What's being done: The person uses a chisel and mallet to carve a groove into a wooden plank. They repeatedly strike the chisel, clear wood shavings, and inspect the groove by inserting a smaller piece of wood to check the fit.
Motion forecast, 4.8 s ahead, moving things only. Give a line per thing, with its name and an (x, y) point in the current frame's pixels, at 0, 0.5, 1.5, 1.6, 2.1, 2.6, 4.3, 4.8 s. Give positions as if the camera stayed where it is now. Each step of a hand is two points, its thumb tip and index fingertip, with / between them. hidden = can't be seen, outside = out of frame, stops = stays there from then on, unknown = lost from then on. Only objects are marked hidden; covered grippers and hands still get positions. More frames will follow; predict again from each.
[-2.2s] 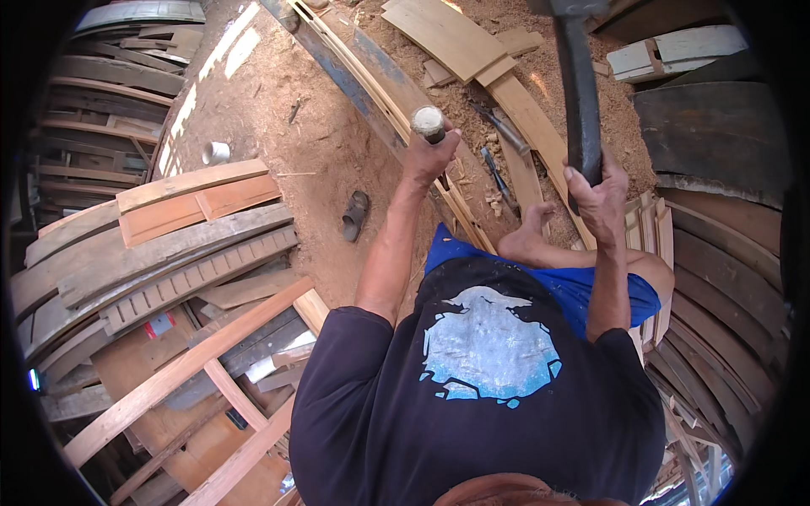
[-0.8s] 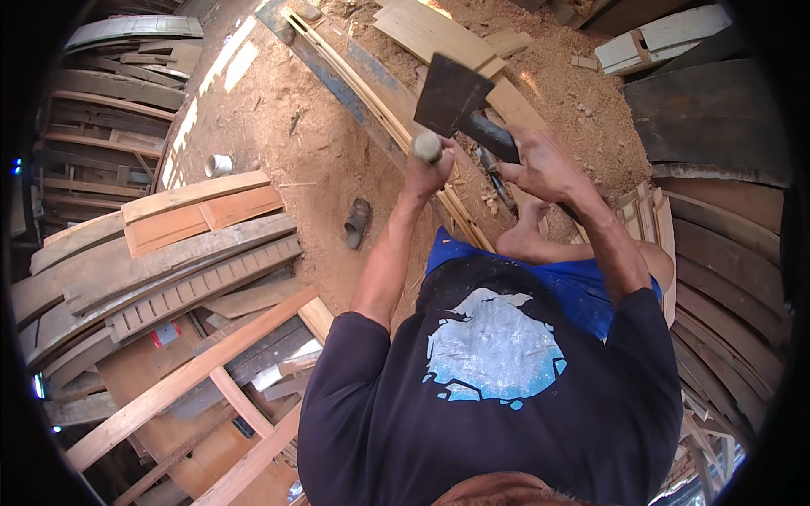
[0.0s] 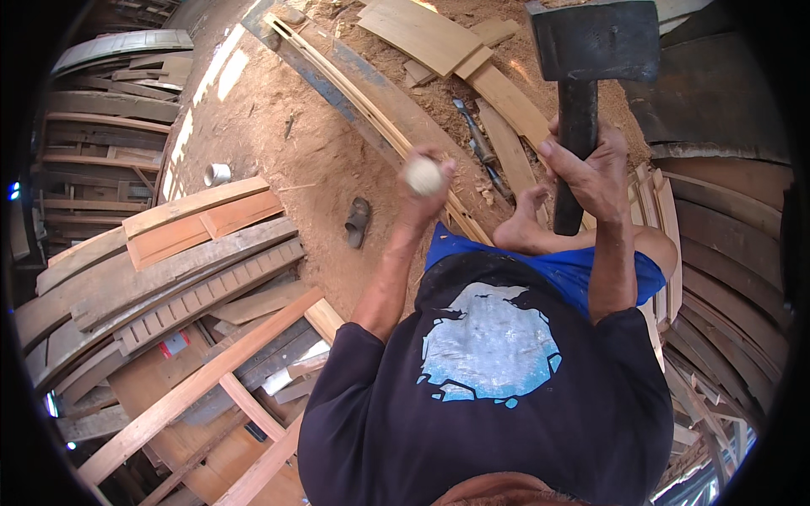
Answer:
chisel with a pale worn handle end: (424, 177) (357, 126) (408, 156) (398, 159) (355, 104) (535, 228) (575, 166) (575, 166)
black hatchet used as a mallet: (580, 95) (577, 83) (448, 119) (467, 116) (516, 170) (511, 145) (578, 154) (578, 154)
long grooved plank with mortises: (456, 213) (456, 213) (456, 213) (456, 213) (456, 213) (456, 213) (444, 186) (450, 191)
left hand: (450, 166)/(439, 153) (391, 110)/(384, 115) (428, 145)/(422, 135) (413, 137)/(408, 133) (379, 90)/(370, 86) (540, 211)/(557, 190) (438, 160)/(397, 152) (435, 153)/(414, 142)
right hand: (542, 143)/(551, 128) (520, 129)/(528, 102) (476, 150)/(474, 133) (475, 154)/(479, 141) (499, 196)/(505, 187) (504, 164)/(495, 159) (658, 180)/(669, 166) (577, 262)/(580, 260)

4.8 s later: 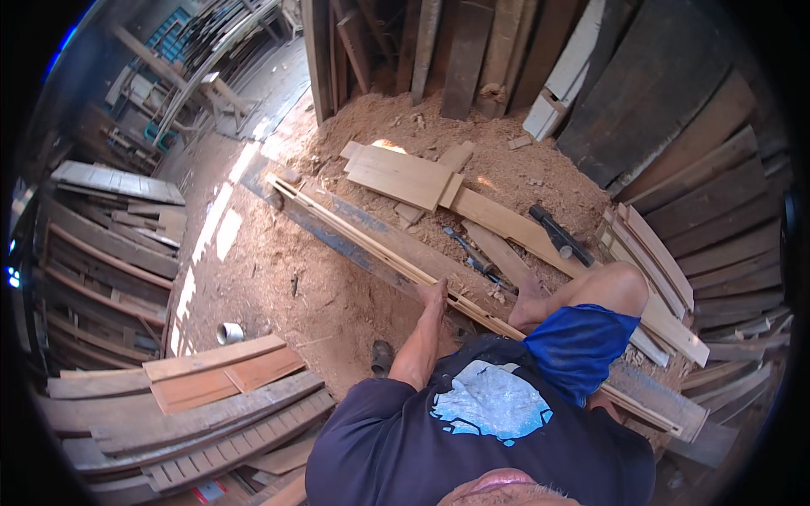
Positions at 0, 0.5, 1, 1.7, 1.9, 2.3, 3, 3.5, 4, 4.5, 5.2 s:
long grooved plank with mortises: (466, 306) (460, 310) (454, 326) (434, 338) (439, 346) (461, 325) (482, 318) (459, 303) (465, 311) (457, 320) (449, 324)
left hand: (444, 279)/(424, 275) (432, 290)/(428, 290) (434, 298)/(431, 297) (419, 302)/(413, 295) (423, 309)/(415, 303) (430, 307)/(428, 301) (478, 320)/(464, 325) (453, 288)/(441, 284) (451, 292)/(442, 292) (449, 302)/(441, 302) (447, 304)/(438, 304)
right hand: (590, 318)/(592, 316) (587, 324)/(588, 322) (580, 341)/(582, 340) (574, 364)/(576, 364) (575, 366)/(577, 366) (566, 342)/(568, 342) (567, 329)/(569, 329) (566, 320)/(568, 321) (655, 214)/(656, 211) (526, 296)/(540, 275) (532, 294)/(541, 283)

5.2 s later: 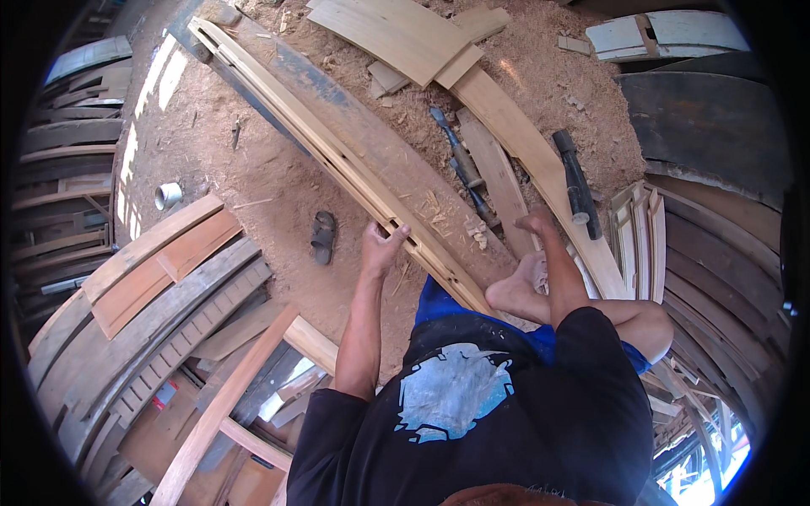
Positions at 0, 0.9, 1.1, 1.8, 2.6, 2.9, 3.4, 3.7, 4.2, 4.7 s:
long grooved plank with mortises: (405, 238) (408, 230) (409, 226) (410, 219) (432, 341) (432, 341) (415, 298) (431, 277) (432, 254) (427, 255)
short narrow board with tenons: (499, 180) (513, 180) (520, 183) (548, 189) (560, 216) (518, 233) (469, 159) (367, 225) (379, 165) (435, 173)
left hand: (407, 226)/(396, 216) (403, 214)/(394, 206) (403, 208)/(395, 202) (387, 208)/(375, 197) (488, 256)/(468, 159) (417, 235)/(392, 170) (404, 214)/(398, 178) (386, 220)/(376, 185) (388, 206)/(397, 172) (402, 213)/(410, 179)
right hand: (514, 224)/(528, 211) (541, 219)/(556, 208) (552, 215)/(569, 203) (570, 226)/(525, 230) (539, 340)/(554, 260) (496, 308)/(511, 242) (440, 303)/(453, 243) (385, 303)/(394, 264) (421, 250)/(429, 226) (416, 238)/(412, 216)

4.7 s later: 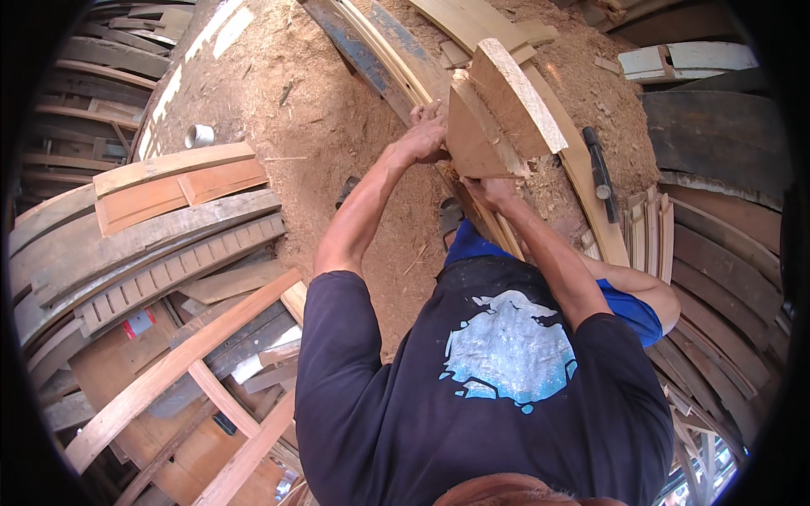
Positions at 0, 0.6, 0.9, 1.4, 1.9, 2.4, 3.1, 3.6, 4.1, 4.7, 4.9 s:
long grooved plank with mortises: (471, 196) (470, 177) (460, 159) (447, 148) (459, 166) (462, 169) (472, 195) (479, 198) (492, 221) (497, 228) (505, 238)
short narrow board with tenons: (491, 124) (365, 164) (352, 171) (374, 118) (519, 127) (520, 154) (532, 150) stops
left hand: (450, 163)/(464, 133) (446, 144)/(447, 143) (438, 160)/(445, 148) (438, 160)/(446, 145) (433, 153)/(448, 140) (437, 155)/(450, 143) (429, 151)/(440, 149) (432, 149)/(445, 143) (438, 151)/(451, 139) stops
right hand: (463, 178)/(464, 158) (455, 186)/(467, 165) (451, 185)/(467, 166) (458, 170)/(466, 142) (548, 160)/(558, 157) (558, 187)/(561, 178) (478, 241)/(483, 230) (482, 233)/(487, 228) (497, 255)/(502, 246) (557, 286)/(572, 281) (531, 329)/(554, 321)

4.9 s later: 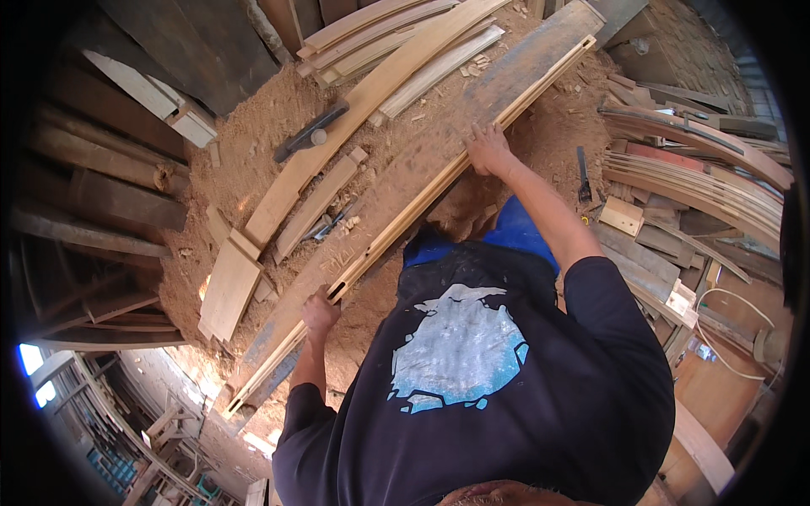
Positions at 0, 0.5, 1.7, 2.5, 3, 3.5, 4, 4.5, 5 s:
long grooved plank with mortises: (392, 231) (386, 249) (356, 257) (370, 288) (362, 284) (369, 276) (372, 273) (375, 271) (367, 285)
left hand: (339, 299)/(328, 286) (338, 303)/(332, 291) (341, 321)/(307, 317) (315, 339)/(309, 323) (311, 338)/(305, 323) (314, 334)/(308, 319) stops
right hand: (481, 160)/(467, 133) (484, 169)/(472, 141) (412, 216)/(397, 200) (414, 224)/(409, 218) (409, 228)/(405, 224) (418, 226)/(410, 218) (419, 225)/(410, 215) (423, 229)/(410, 211) (289, 252)/(294, 241)

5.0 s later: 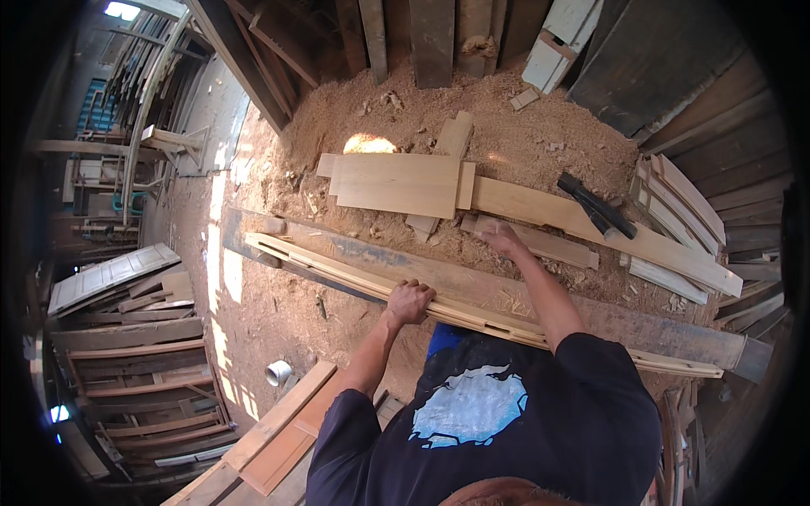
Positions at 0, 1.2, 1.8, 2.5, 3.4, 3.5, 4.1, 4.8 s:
long grooved plank with mortises: (487, 324) (514, 334) stops
short pale board with tenons: (452, 140) (425, 221) (426, 209) (418, 198) (510, 226) (523, 207) (517, 225) (580, 315)
long smooth pale plank: (567, 215) (518, 205) (536, 206) (550, 206) (601, 229) stops
left hand: (423, 308)/(429, 297) (428, 229)/(405, 208) (433, 241)/(410, 205) (391, 267)/(372, 232) (478, 298)/(486, 277) (475, 272)/(473, 253) (413, 187)/(457, 178) (578, 310)/(584, 249)
right hand: (481, 234)/(487, 228) (522, 205)/(523, 207) (503, 210)/(510, 183) (602, 211)/(605, 207) (524, 221)/(518, 205) (538, 214)/(544, 188) (537, 307)/(569, 257) (566, 398)/(604, 377)

